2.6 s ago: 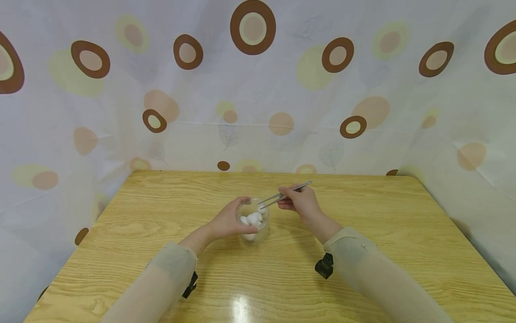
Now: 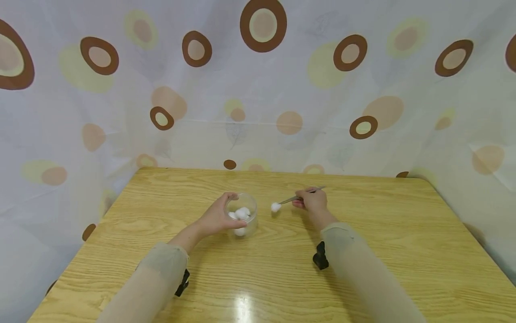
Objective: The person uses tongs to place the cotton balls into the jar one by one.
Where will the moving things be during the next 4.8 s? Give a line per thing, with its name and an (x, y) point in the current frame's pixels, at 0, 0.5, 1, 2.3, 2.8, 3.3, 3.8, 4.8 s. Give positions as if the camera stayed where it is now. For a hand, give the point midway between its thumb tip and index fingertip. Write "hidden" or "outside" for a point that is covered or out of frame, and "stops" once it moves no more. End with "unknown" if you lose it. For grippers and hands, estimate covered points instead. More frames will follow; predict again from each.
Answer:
clear jar of cotton balls: (242, 215) (245, 217) (253, 216) (277, 219) stops
metal tongs: (300, 196) (306, 192) (311, 183) (309, 190) (307, 191) (313, 190) (321, 191) (324, 198)
white cotton ball: (276, 207) (280, 200) (283, 191) (281, 203) (279, 208) hidden hidden hidden
left hand: (249, 206) (252, 208) (261, 207) (284, 210) (285, 210) (285, 210) (285, 210) (269, 196)
right hand: (303, 190) (310, 187) (317, 179) (311, 185) (310, 186) (313, 184) (322, 182) (324, 189)

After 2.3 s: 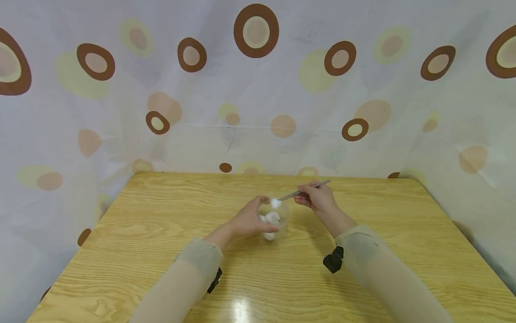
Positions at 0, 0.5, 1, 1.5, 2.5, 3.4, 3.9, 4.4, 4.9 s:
metal tongs: (303, 191) (301, 193) (307, 191) (315, 191) (318, 199) (320, 214) (316, 219) stops
left hand: (279, 211) (280, 211) (280, 211) (280, 211) (264, 198) (250, 205) stops
right hand: (305, 186) (304, 187) (307, 185) (316, 183) (318, 190) (319, 205) (318, 211) (316, 214) (315, 215)

